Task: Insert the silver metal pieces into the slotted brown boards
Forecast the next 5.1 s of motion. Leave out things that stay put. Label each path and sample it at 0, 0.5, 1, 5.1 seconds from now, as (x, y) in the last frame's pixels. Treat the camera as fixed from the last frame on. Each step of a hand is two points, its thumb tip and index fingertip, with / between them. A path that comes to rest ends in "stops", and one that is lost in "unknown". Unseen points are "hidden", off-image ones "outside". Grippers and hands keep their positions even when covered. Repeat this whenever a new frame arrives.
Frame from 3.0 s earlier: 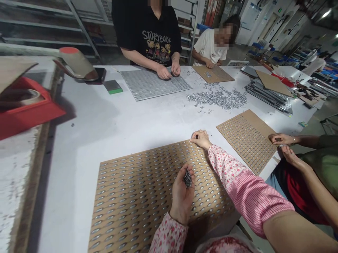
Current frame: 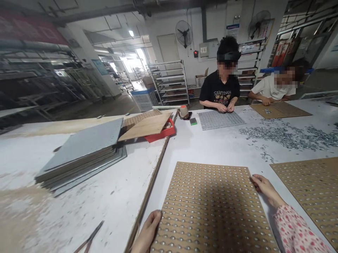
brown slotted board filled with silver pieces: (212, 211) (212, 211) (208, 201) (182, 172)
left hand: (162, 209)/(162, 219) (160, 211)/(158, 219) (152, 204)/(151, 211) unknown
right hand: (251, 176)/(251, 176) (250, 175)/(251, 177) (244, 167)/(244, 166) (228, 150)/(222, 148)

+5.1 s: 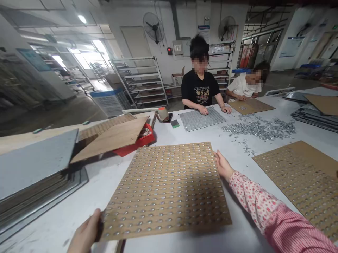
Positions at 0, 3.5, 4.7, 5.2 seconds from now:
right hand: (216, 151)/(209, 150) (210, 180)/(209, 179) (207, 177)/(207, 175) (211, 181)/(211, 178)

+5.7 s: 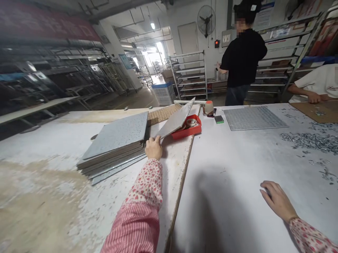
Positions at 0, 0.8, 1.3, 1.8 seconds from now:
plain worn brown board: (176, 120) (103, 123) (90, 164) (107, 139)
left hand: (159, 141)/(159, 137) (111, 155)/(113, 156) (96, 174)/(99, 175) (119, 158)/(119, 160)

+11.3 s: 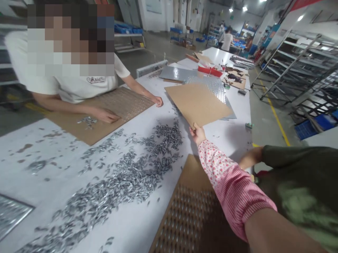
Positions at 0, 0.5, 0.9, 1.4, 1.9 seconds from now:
empty grooved brown board: (200, 103) outside hidden hidden hidden
right hand: (193, 123)/(195, 122) outside outside outside outside

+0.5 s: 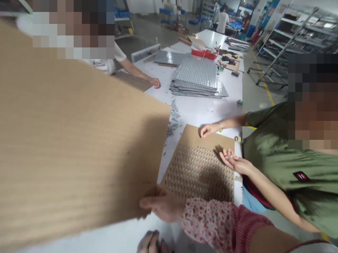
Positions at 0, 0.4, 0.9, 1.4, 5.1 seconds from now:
empty grooved brown board: (74, 141) outside outside outside outside
right hand: (142, 205)/(140, 206) outside outside outside outside

